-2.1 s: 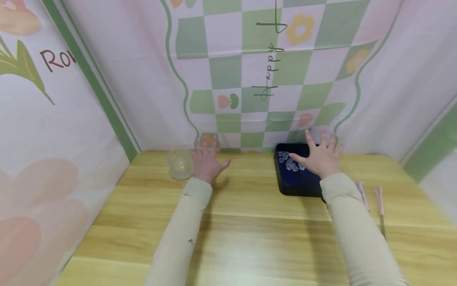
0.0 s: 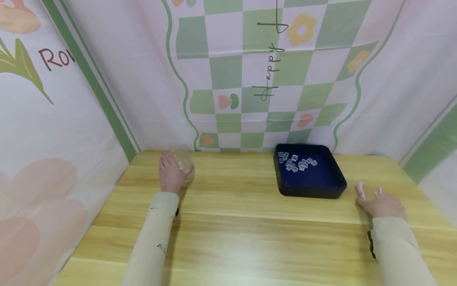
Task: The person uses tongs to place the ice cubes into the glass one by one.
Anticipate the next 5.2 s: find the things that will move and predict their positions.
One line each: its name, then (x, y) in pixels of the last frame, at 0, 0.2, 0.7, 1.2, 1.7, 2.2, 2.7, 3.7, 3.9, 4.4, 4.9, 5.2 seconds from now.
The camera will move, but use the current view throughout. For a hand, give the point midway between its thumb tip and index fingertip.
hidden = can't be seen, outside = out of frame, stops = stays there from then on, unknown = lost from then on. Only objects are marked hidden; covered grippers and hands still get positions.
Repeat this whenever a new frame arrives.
clear drinking glass: (181, 164) (182, 164) (182, 163) (182, 163) (182, 164) (183, 164) (183, 164) (183, 165) (183, 164) (186, 165) (190, 164) (193, 163)
pink-tipped tongs: (371, 198) (372, 198) (372, 197) (372, 196) (372, 193) (369, 188) (363, 181) (365, 176) (365, 171) (357, 163) (345, 162) (337, 161)
left hand: (190, 158) (190, 159) (190, 158) (188, 158) (190, 158) (190, 158) (191, 158) (192, 159) (193, 159) (195, 159) (200, 159) (203, 159)
right hand: (377, 201) (377, 201) (378, 197) (378, 199) (375, 194) (377, 190) (372, 181) (373, 175) (375, 173) (366, 165) (355, 165) (348, 164)

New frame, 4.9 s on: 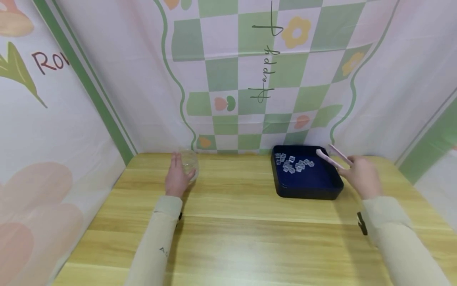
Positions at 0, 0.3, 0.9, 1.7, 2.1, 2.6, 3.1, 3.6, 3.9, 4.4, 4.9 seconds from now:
clear drinking glass: (187, 166) (190, 166) (197, 165) (207, 164) (212, 165) (219, 166) (223, 165) (229, 165) (231, 166) (234, 166) (236, 166)
pink-tipped tongs: (341, 163) (333, 162) (320, 166) (312, 172) (310, 174) (310, 174) (309, 174) (310, 174) (310, 175) (312, 174) (314, 173)
left hand: (197, 161) (200, 161) (207, 160) (217, 161) (222, 162) (229, 163) (232, 164) (238, 164) (241, 164) (244, 165) (246, 165)
right hand: (351, 166) (344, 165) (332, 170) (324, 175) (322, 176) (321, 176) (320, 177) (321, 177) (321, 178) (323, 178) (325, 176)

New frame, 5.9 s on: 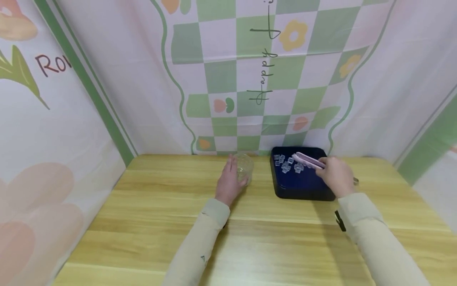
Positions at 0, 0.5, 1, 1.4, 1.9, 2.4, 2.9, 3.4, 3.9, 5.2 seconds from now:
clear drinking glass: (241, 168) (244, 169) (247, 169) stops
pink-tipped tongs: (316, 164) (303, 158) (287, 158) (276, 163) (272, 168) (272, 168) (272, 168) (273, 168) (292, 152) (315, 171)
clear ice cube: (296, 156) (282, 150) (265, 152) (256, 157) (253, 162) (253, 165) (252, 165) hidden hidden hidden
right hand: (327, 167) (315, 161) (298, 161) (288, 164) (284, 169) (283, 170) (283, 170) (284, 169) (304, 153) (325, 175)

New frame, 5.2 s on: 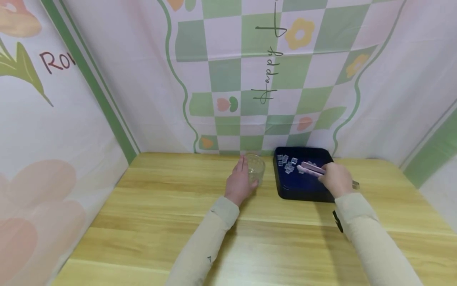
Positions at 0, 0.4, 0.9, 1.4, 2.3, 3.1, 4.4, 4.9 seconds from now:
pink-tipped tongs: (319, 172) (318, 173) (319, 176) (319, 177) (320, 175) (320, 168) (286, 165) (279, 170)
clear ice cube: (301, 169) (301, 169) (302, 170) (301, 170) (301, 168) (300, 160) (264, 158) (258, 166)
right hand: (330, 176) (330, 177) (333, 179) (331, 181) (331, 178) (332, 170) (298, 166) (290, 171)

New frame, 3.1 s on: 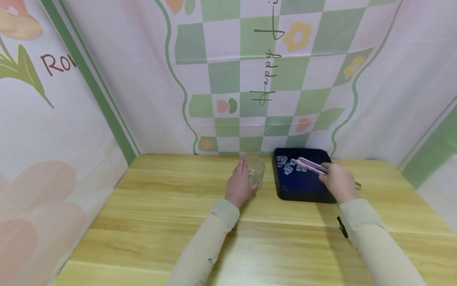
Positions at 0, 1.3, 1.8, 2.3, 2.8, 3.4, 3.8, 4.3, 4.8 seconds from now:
pink-tipped tongs: (318, 168) (284, 165) (278, 171) (278, 170) (281, 165) (300, 160) (306, 168) (305, 174) (304, 175)
clear ice cube: (299, 160) (263, 159) (257, 167) (257, 167) hidden hidden hidden hidden hidden
right hand: (330, 171) (297, 167) (289, 172) (288, 172) (293, 166) (313, 162) (318, 169) (316, 176) (317, 177)

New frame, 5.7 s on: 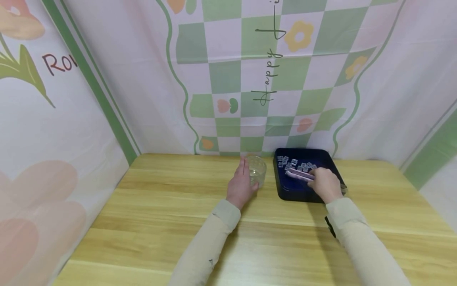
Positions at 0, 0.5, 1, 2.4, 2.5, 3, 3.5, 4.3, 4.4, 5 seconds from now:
pink-tipped tongs: (306, 176) (307, 176) (312, 171) (289, 163) (284, 164) (281, 169) (281, 169) (289, 160) (294, 158) (308, 164)
clear ice cube: (288, 171) (288, 171) (292, 165) (266, 156) (262, 157) (260, 164) (260, 164) hidden hidden hidden
right hand: (318, 178) (319, 179) (323, 174) (300, 164) (297, 165) (293, 170) (293, 170) (301, 162) (305, 160) (322, 167)

